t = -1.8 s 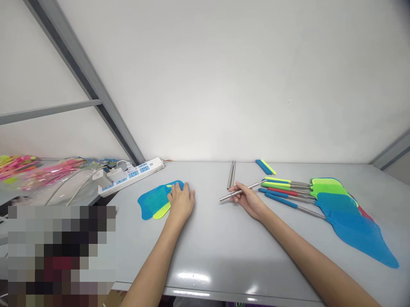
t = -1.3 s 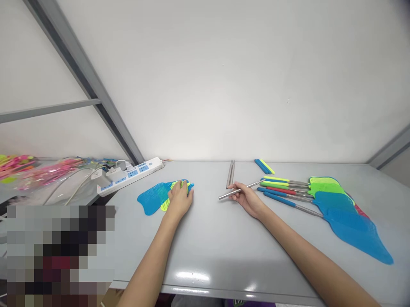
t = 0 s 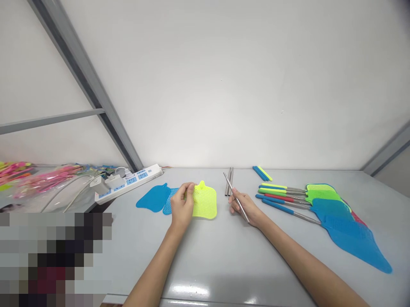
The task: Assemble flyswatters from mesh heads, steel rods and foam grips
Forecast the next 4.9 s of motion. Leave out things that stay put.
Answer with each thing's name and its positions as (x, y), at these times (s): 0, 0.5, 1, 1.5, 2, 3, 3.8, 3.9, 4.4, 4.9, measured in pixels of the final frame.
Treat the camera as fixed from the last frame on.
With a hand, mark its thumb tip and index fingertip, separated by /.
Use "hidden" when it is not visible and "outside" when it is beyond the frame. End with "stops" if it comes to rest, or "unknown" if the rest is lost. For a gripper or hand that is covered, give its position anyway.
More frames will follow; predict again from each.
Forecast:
steel rod: (236, 197) (236, 197) (238, 196) (237, 192) (239, 188) stops
neon yellow mesh head: (204, 201) (214, 218) (216, 220) (216, 221) (217, 220) (215, 229) stops
left hand: (193, 186)/(196, 187) (209, 194)/(212, 198) (216, 200)/(216, 199) (215, 200)/(217, 200) (215, 201)/(217, 201) (215, 202)/(219, 206) stops
right hand: (235, 189)/(230, 202) (235, 188)/(226, 192) (238, 191)/(233, 187) (238, 191)/(231, 181) (237, 189)/(233, 180) (244, 184)/(238, 191) (240, 186)/(234, 194) (240, 186)/(234, 194) (242, 186)/(230, 194) (246, 183)/(233, 190)

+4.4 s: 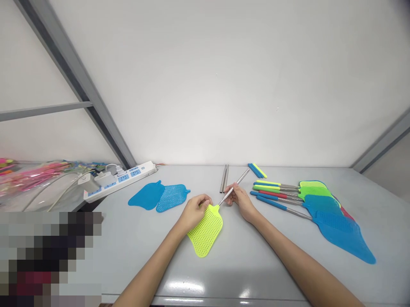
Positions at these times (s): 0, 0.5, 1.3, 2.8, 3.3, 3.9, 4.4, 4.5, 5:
steel rod: (234, 187) (234, 186) (233, 200) stops
neon yellow mesh head: (206, 230) (206, 230) (199, 237) stops
left hand: (209, 202)/(213, 206) (209, 200)/(213, 205) (219, 213)/(214, 220) (216, 209)/(213, 220) stops
right hand: (236, 184)/(225, 192) (240, 181)/(227, 188) (249, 181)/(246, 178) (247, 180)/(244, 177) (248, 181)/(245, 177) (249, 181)/(245, 178) (250, 181)/(246, 179) stops

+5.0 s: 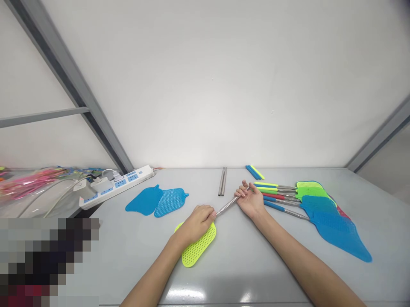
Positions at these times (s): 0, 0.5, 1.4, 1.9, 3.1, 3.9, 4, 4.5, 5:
steel rod: (233, 201) (235, 202) (235, 206) (232, 203) (240, 192) (242, 194) stops
neon yellow mesh head: (197, 241) (198, 241) (199, 247) (194, 240) (200, 209) (203, 211) (203, 211) (205, 213) (206, 214)
left hand: (216, 212)/(211, 223) (217, 214)/(212, 224) (219, 215)/(215, 227) (215, 212)/(211, 223) (200, 195)/(201, 193) (203, 196)/(205, 196) (204, 197)/(206, 197) stops
right hand: (249, 183)/(246, 183) (254, 182)/(252, 190) (247, 182)/(249, 194) (245, 182)/(247, 191) (257, 177)/(260, 185) stops

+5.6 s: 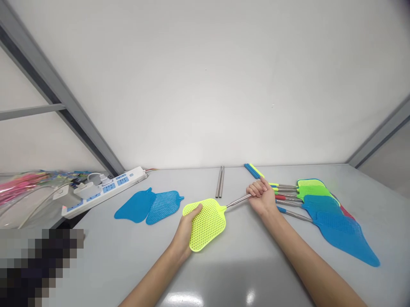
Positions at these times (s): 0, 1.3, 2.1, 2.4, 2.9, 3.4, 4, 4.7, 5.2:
left hand: (203, 207)/(208, 207) (203, 207)/(208, 211) (203, 207)/(208, 210) (204, 207)/(209, 211) (203, 207)/(210, 208) (207, 212)/(209, 212) (208, 216)/(209, 214) (208, 213)/(210, 211) (205, 211)/(213, 211)

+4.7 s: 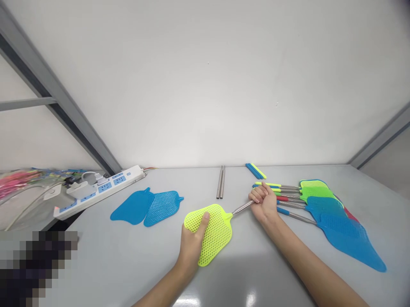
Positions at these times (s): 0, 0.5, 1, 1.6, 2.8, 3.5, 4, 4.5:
steel rod: (249, 204) (251, 201) (253, 197) stops
neon yellow mesh head: (209, 232) (212, 231) (212, 219) (211, 223) (212, 227) (209, 223) stops
left hand: (209, 215)/(211, 213) (207, 213)/(215, 213) (207, 211)/(215, 205) (214, 217)/(217, 208) (219, 218)/(217, 210) (211, 213)/(215, 210) (209, 212)/(216, 209) (208, 211)/(216, 208)
right hand: (262, 182)/(267, 195) (264, 181)/(269, 194) (267, 181)/(272, 192) (267, 177)/(270, 186) (254, 185)/(255, 200) stops

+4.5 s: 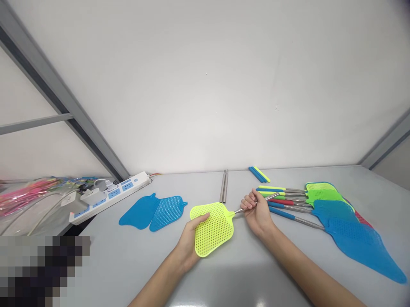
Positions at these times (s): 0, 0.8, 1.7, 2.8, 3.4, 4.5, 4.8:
left hand: (210, 215)/(218, 212) (204, 213)/(217, 208) (205, 214)/(218, 209) (206, 214)/(217, 210) (205, 213)/(215, 209) (195, 204)/(216, 206) (194, 203)/(215, 206)

